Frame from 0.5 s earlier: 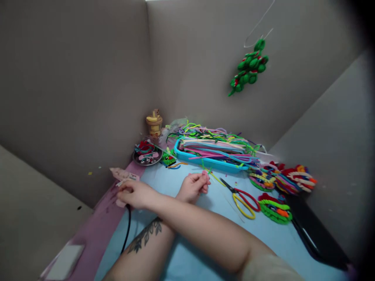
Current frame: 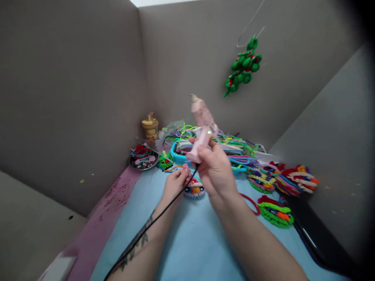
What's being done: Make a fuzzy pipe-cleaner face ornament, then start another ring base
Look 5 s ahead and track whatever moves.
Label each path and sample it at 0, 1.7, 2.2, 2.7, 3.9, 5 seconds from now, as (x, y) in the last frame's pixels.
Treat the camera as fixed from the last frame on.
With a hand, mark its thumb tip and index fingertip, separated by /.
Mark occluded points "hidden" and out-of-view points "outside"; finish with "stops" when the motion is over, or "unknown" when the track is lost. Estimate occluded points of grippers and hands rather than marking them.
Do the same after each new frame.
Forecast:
pink hot glue gun: (204, 129) (238, 208) (238, 207) (234, 205) (130, 187) (130, 187)
small pink pipe-cleaner piece: (186, 167) (208, 182) (208, 181) (207, 181) (197, 176) (206, 181)
left hand: (189, 168)/(193, 174) (213, 183)/(204, 181) (214, 182)/(205, 181) (212, 182)/(204, 181) (200, 176)/(195, 178) (210, 182)/(203, 183)
right hand: (195, 148)/(202, 139) (224, 208)/(222, 206) (223, 208)/(222, 208) (222, 206)/(220, 205) (125, 221)/(126, 212) (210, 180)/(207, 186)

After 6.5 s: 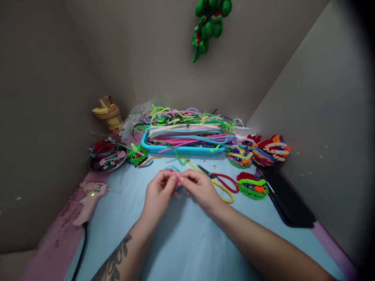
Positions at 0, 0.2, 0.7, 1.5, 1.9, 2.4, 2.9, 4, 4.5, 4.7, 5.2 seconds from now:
small pink pipe-cleaner piece: (178, 179) (177, 178) (179, 178) (179, 185) (180, 187) (179, 191) (181, 190) (181, 180) (181, 179) (181, 180) (182, 184)
left hand: (179, 175)/(179, 180) (178, 176)/(179, 179) (178, 177)/(177, 179) (173, 189)/(174, 186) (173, 192)/(176, 189) (175, 195)/(177, 193) (175, 196)/(180, 192) (177, 185)/(177, 181) (179, 181)/(178, 179) (179, 182)/(180, 179) (177, 188)/(181, 185)
right hand: (178, 177)/(177, 183) (178, 179)/(177, 184) (180, 181)/(181, 187) (179, 188)/(178, 193) (181, 190)/(178, 193) (178, 194)/(176, 197) (181, 193)/(178, 196) (181, 184)/(181, 189) (183, 183)/(182, 187) (185, 182)/(181, 185) (185, 186)/(180, 182)

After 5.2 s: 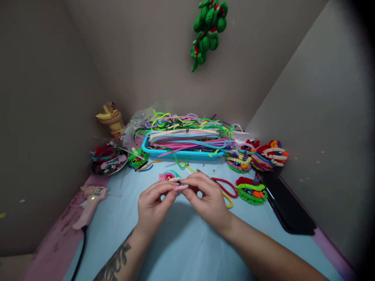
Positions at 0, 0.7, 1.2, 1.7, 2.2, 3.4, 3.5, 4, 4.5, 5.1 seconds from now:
small pink pipe-cleaner piece: (180, 187) (180, 189) (181, 186) (181, 185) (179, 187) (181, 188) (181, 188) (182, 187) (183, 180) (180, 178)
left hand: (176, 191)/(180, 189) (178, 192)/(180, 192) (179, 189)/(181, 187) (180, 187)/(181, 188) (178, 188)/(179, 190) (178, 188)/(179, 189) (178, 188)/(180, 190) (177, 187)/(179, 187) (186, 187)/(186, 188) (181, 183)/(182, 186)
right hand: (184, 189)/(179, 185) (186, 190)/(183, 194) (185, 187)/(183, 190) (185, 186)/(183, 190) (183, 189)/(182, 193) (188, 189)/(182, 190) (188, 189)/(181, 190) (186, 186)/(182, 190) (185, 177)/(186, 182) (182, 181)/(183, 186)

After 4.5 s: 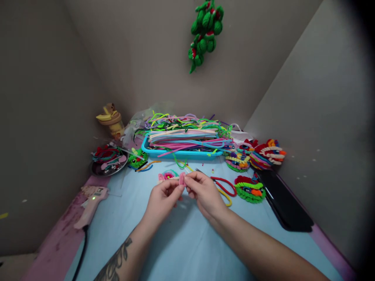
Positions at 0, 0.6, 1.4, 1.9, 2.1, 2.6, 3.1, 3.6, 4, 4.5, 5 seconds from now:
left hand: (185, 185)/(185, 187) (180, 182)/(181, 185) (181, 182)/(179, 189) (183, 183)/(181, 187) (182, 183)/(180, 188) (180, 182)/(180, 188) (181, 182)/(180, 184) (177, 181)/(178, 183) (175, 182)/(176, 186) (177, 183)/(179, 183) (177, 183)/(179, 184)
right hand: (184, 176)/(185, 181) (181, 180)/(182, 185) (181, 183)/(182, 186) (181, 181)/(184, 185) (180, 182)/(184, 186) (182, 180)/(185, 185) (182, 179)/(184, 185) (179, 181)/(181, 187) (179, 184)/(180, 188) (181, 185)/(179, 188) (180, 183)/(179, 185)

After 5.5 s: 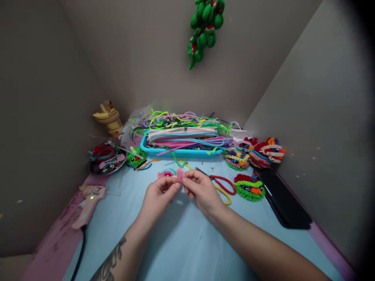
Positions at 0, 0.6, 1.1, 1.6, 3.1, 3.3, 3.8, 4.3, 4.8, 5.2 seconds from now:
small pink pipe-cleaner piece: (180, 176) (177, 182) (179, 184) (180, 188) stops
left hand: (181, 184)/(180, 184) (174, 182)/(176, 182) (175, 185)/(176, 183) (177, 188)/(178, 189) (179, 187)/(179, 188) (179, 187)/(178, 189) (179, 188)/(179, 190) (179, 189)/(178, 189) (179, 191)/(179, 192) (178, 191)/(179, 193)
right hand: (182, 177)/(183, 180) (183, 184)/(178, 185) (183, 184)/(180, 185) (182, 188)/(179, 187) (183, 186)/(181, 188) (184, 186)/(180, 189) (184, 187)/(180, 190) (184, 187)/(179, 191) stops

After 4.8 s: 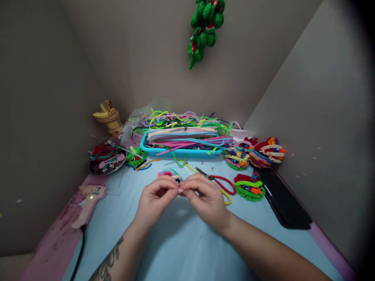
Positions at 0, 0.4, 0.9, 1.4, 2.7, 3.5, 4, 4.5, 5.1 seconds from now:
small pink pipe-cleaner piece: (180, 190) (181, 190) (174, 180) stops
left hand: (179, 191)/(179, 192) (178, 191)/(179, 193) (171, 176)/(173, 180) (172, 177)/(173, 181) (177, 183)/(178, 184) (175, 187)/(179, 185) (174, 186)/(178, 182) (175, 185)/(179, 183) (174, 183)/(177, 183)
right hand: (184, 189)/(179, 192) (183, 190)/(180, 192) (179, 183)/(179, 172) (178, 184)/(177, 189) (181, 183)/(179, 188) (180, 186)/(182, 194) (179, 183)/(179, 191) (179, 183)/(177, 189) (178, 184)/(177, 180)

